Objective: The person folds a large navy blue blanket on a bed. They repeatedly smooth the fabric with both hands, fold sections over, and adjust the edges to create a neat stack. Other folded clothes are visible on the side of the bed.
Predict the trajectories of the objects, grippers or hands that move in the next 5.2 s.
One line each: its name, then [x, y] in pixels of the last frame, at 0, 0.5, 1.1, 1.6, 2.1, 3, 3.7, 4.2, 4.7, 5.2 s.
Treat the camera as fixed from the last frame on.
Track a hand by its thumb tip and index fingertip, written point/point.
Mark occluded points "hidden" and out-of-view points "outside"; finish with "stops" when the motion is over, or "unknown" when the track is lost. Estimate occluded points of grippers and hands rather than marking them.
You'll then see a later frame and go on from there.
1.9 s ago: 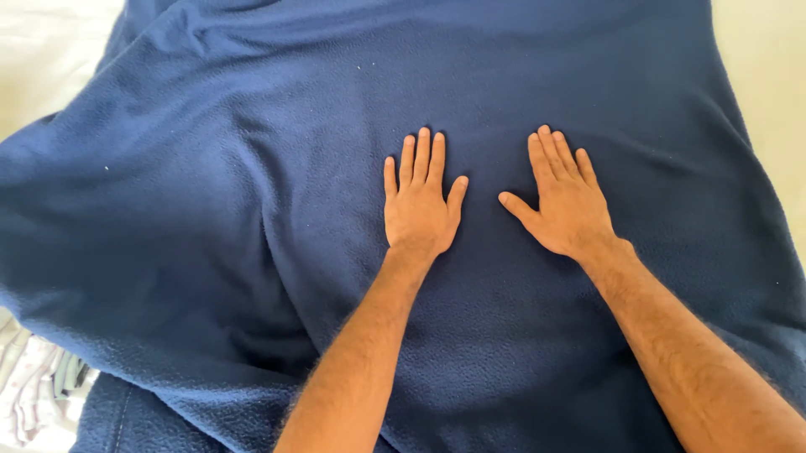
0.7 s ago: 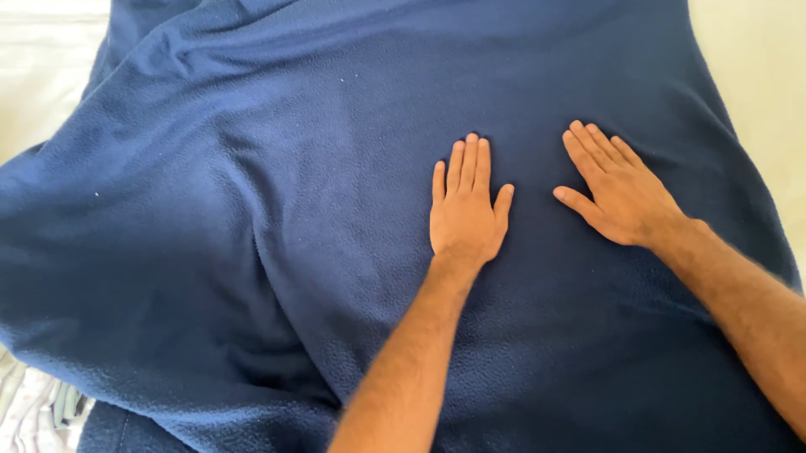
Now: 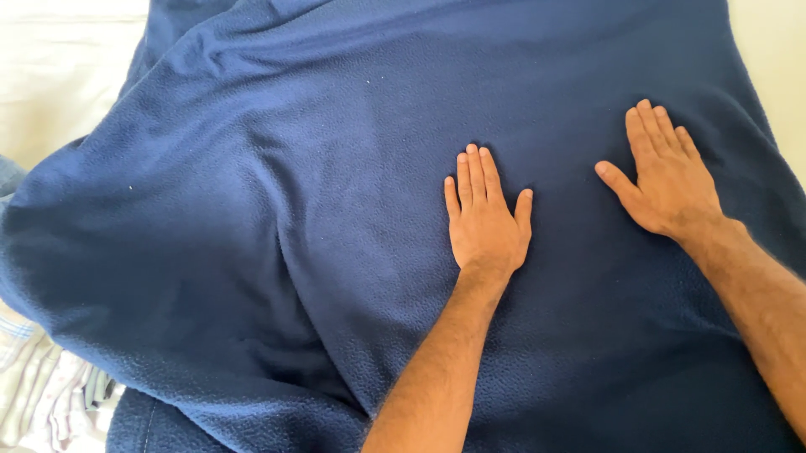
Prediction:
navy blue fleece blanket: [416, 220] [411, 222] [408, 219] [405, 215] [405, 218] [406, 217] [400, 218] [400, 222] [389, 223] [413, 235]
left hand: [527, 192]/[480, 150] [532, 182]/[487, 140] [543, 158]/[507, 112] [524, 155]/[476, 118] [539, 152]/[511, 101] [531, 152]/[498, 109] [506, 198]/[469, 155] [494, 238]/[456, 193] [463, 211]/[435, 165] [382, 241]/[332, 215]
right hand: [600, 166]/[635, 111] [606, 152]/[668, 97] [611, 139]/[654, 89] [622, 131]/[671, 90] [623, 134]/[682, 90] [617, 149]/[683, 100] [634, 148]/[702, 110] [639, 164]/[698, 126] [535, 219]/[554, 153] [577, 198]/[618, 143]

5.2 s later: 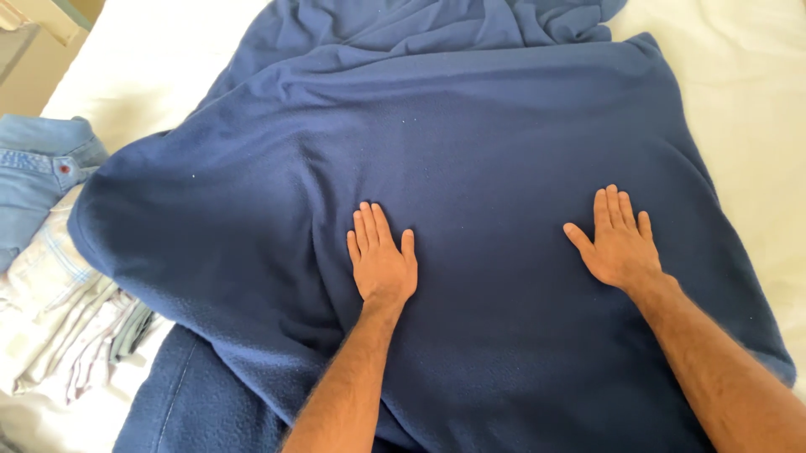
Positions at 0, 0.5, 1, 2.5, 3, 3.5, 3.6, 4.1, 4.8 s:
navy blue fleece blanket: [435, 233] [446, 252] [432, 255] [430, 244] [423, 238] [422, 245] [424, 243] [419, 229] [413, 223]
left hand: [410, 231]/[375, 204] [429, 279]/[414, 237] [351, 252]/[318, 223] [424, 264]/[414, 218] [489, 332]/[487, 278] [385, 224]/[349, 195] [364, 221]/[332, 200] [313, 205]/[290, 190] [275, 190]/[258, 173]
right hand: [569, 225]/[606, 189] [516, 272]/[534, 222] [591, 248]/[619, 223] [723, 259]/[744, 248] [608, 279]/[653, 240] [678, 241]/[700, 247] [704, 240]/[727, 243] [680, 236]/[703, 244] [702, 238]/[721, 238]

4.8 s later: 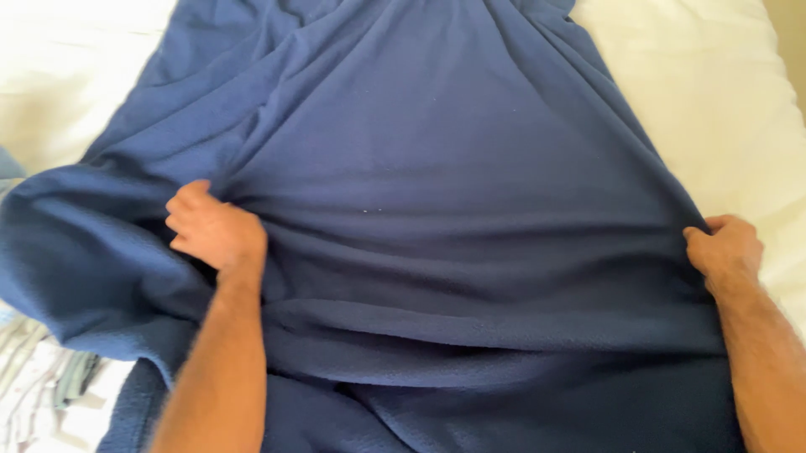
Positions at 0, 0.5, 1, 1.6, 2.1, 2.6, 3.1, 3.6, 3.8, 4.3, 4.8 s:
navy blue fleece blanket: [390, 233] [415, 262] [409, 274] [405, 277] [405, 274] [396, 274] [401, 270] [411, 284] [412, 284] [403, 280] [406, 290]
left hand: [227, 204]/[204, 187] [383, 295]/[381, 280] [354, 279]/[342, 284] [331, 245]/[288, 213] [324, 246]/[265, 228] [397, 241]/[383, 201] [352, 250]/[306, 217] [394, 299]/[388, 251] [388, 285]/[365, 237] [401, 272]/[365, 227] [433, 279]/[416, 236]
right hand: [690, 230]/[707, 229] [552, 300]/[552, 285] [551, 305]/[565, 303] [526, 259]/[557, 215] [557, 237]/[611, 212] [452, 283]/[468, 226] [480, 268]/[519, 225] [479, 308]/[520, 263] [479, 308]/[520, 262] [472, 285]/[489, 230] [453, 286]/[470, 235]

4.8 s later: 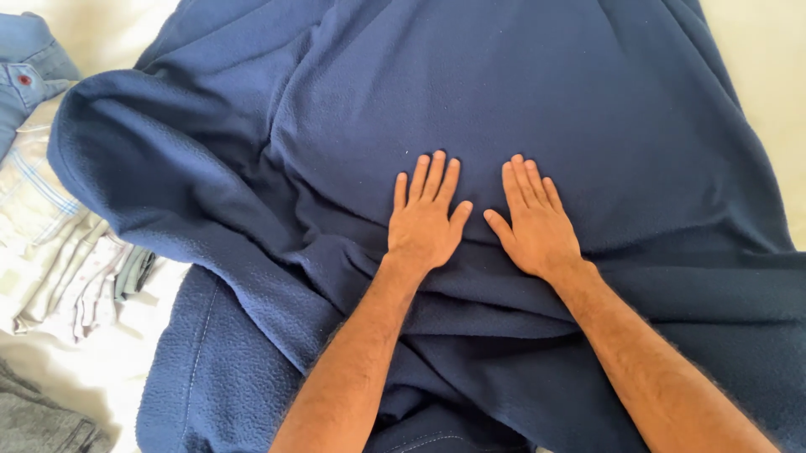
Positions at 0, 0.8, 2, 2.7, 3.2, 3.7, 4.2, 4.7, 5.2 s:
navy blue fleece blanket: [441, 214] [441, 201] [438, 196] [434, 198] [448, 207] [453, 220] [451, 227] [453, 208] [444, 198]
left hand: [470, 204]/[456, 160] [465, 171]/[462, 129] [450, 151]/[452, 110] [377, 140]/[328, 112] [381, 172]/[330, 146] [457, 222]/[448, 180] [440, 207]/[407, 168] [462, 224]/[444, 174] [431, 172]/[401, 130]
right hand: [489, 212]/[511, 163] [479, 187]/[486, 138] [457, 159]/[472, 110] [466, 177]/[500, 133] [475, 203]/[507, 160] [471, 235]/[481, 189] [477, 234]/[500, 188] [497, 232]/[536, 201] [543, 201]/[575, 149]

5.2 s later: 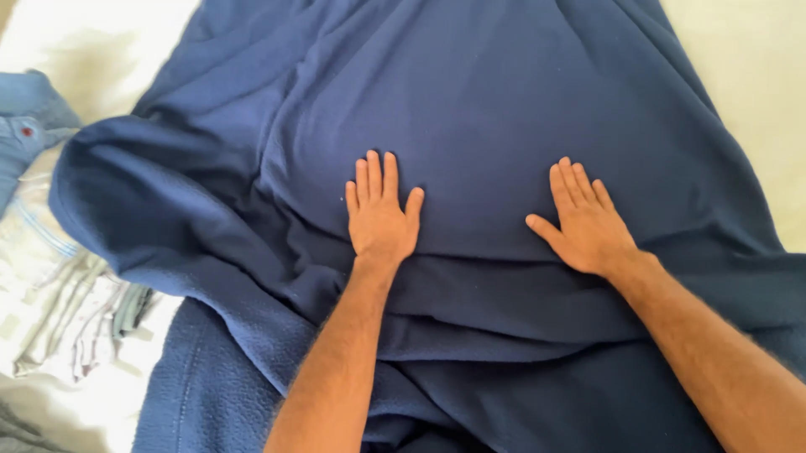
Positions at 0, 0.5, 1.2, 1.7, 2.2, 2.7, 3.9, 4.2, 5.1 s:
navy blue fleece blanket: [435, 220] [435, 200] [425, 186] [430, 194] [423, 191] [417, 195] [428, 213] [436, 210] [438, 214]
left hand: [420, 196]/[389, 157] [439, 175]/[402, 126] [409, 141]/[370, 108] [463, 149]/[443, 106] [445, 162]/[423, 124] [434, 176]/[411, 142] [496, 230]/[485, 187] [460, 211]/[439, 172] [380, 186]/[343, 157]
right hand: [532, 218]/[559, 165] [536, 188]/[570, 141] [579, 151]/[626, 121] [592, 155]/[631, 117] [644, 152]/[704, 141] [629, 163]/[694, 151] [551, 210]/[589, 170] [572, 197]/[616, 165] [626, 189]/[671, 178]

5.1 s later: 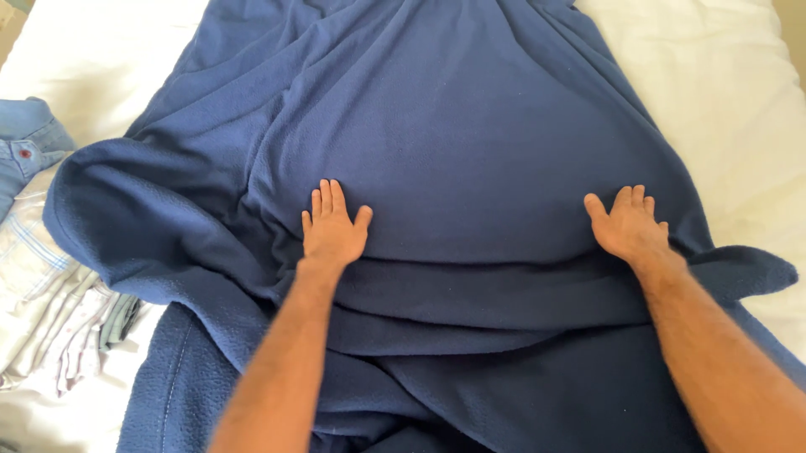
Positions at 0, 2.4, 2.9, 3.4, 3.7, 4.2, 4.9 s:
navy blue fleece blanket: [416, 226] [420, 155] [431, 146] [400, 183] [410, 202] [386, 234] [390, 234]
right hand: [588, 199]/[630, 188] outside outside [644, 232]/[662, 240] [690, 243]/[697, 240] [607, 209]/[619, 181] [530, 213]/[572, 182]

